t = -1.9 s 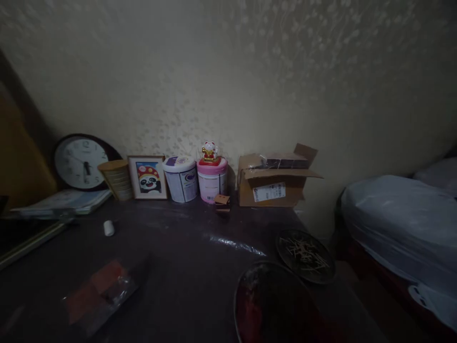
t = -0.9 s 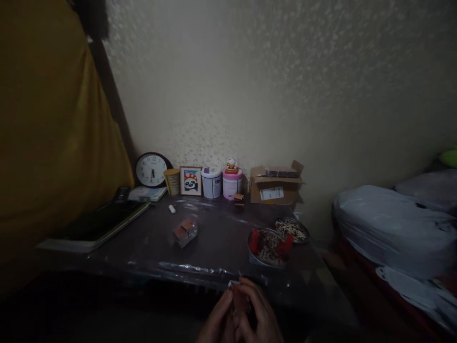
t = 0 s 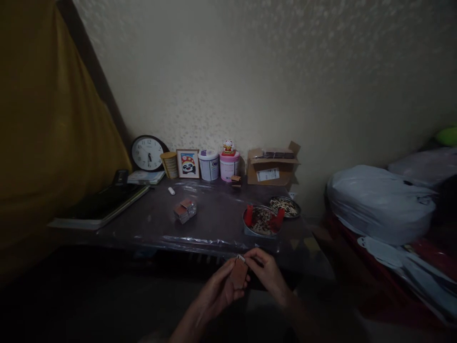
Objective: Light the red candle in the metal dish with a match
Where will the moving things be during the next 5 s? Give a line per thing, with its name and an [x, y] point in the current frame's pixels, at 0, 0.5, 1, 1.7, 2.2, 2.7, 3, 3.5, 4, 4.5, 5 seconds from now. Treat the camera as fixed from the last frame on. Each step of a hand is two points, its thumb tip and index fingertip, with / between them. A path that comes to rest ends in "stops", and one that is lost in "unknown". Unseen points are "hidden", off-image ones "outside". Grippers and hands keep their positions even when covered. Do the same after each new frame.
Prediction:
left hand: [234, 262]/[243, 261] [234, 262]/[246, 266] [235, 264]/[247, 272] [236, 265]/[248, 275] [235, 267]/[246, 265] [234, 267]/[245, 260] [234, 268]/[244, 261] [235, 269]/[245, 261] [235, 267]/[244, 259] [235, 267]/[243, 259] [231, 258]/[236, 248]
right hand: [245, 257]/[245, 261] [247, 265]/[241, 268] [249, 270]/[242, 272] [248, 273]/[244, 278] [248, 273]/[250, 275] [247, 264]/[247, 262] [248, 263]/[249, 264] [254, 256]/[255, 257] [251, 256]/[248, 258] [248, 261]/[245, 265] [251, 256]/[251, 250]

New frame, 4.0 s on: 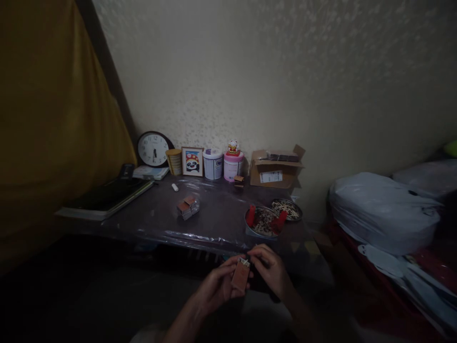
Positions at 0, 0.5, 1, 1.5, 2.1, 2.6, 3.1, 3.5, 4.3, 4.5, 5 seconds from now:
small brown matchbox: [241, 275] [241, 276] [239, 264] [239, 263] [241, 264] [242, 264] [244, 257] [242, 252] [244, 249] [244, 250] [242, 247]
wooden matchstick: [249, 253] hidden hidden hidden hidden hidden hidden [253, 248] [250, 246] [250, 247] [257, 244]
left hand: [236, 266]/[244, 259] [236, 266]/[243, 258] [232, 257]/[238, 247] [233, 255]/[240, 247] [234, 254]/[242, 247] [235, 255]/[243, 253] [239, 263]/[240, 246] [235, 253]/[237, 245] [238, 252]/[239, 245] [237, 254]/[239, 247] [236, 250]/[236, 246]
right hand: [252, 256]/[248, 258] [248, 261]/[245, 264] [252, 256]/[252, 250] [241, 271]/[241, 248] [243, 270]/[243, 251] [243, 269]/[244, 258] [247, 263]/[249, 248] [261, 247]/[259, 244] [257, 251]/[252, 249] [256, 251]/[253, 249] [261, 252]/[255, 250]

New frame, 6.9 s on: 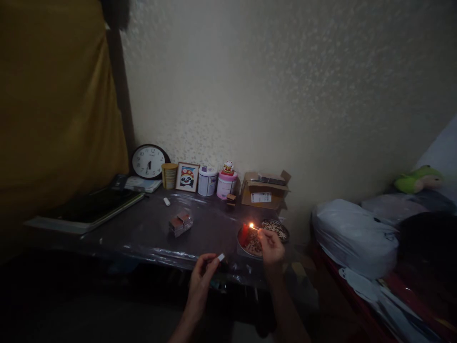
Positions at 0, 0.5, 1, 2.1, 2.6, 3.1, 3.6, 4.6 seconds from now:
small brown matchbox: [221, 258] [221, 258] hidden [222, 258] [221, 259] [224, 260] [224, 260] [230, 267]
wooden matchstick: [256, 229] [252, 227] [250, 226] [254, 226] [314, 220] [301, 238] [290, 234] hidden
right hand: [260, 232]/[260, 232] [256, 229]/[256, 229] [255, 228]/[254, 229] [257, 230]/[259, 230] [314, 227]/[310, 229] [316, 231]/[314, 235] [297, 235]/[295, 238] [289, 246]/[285, 248]

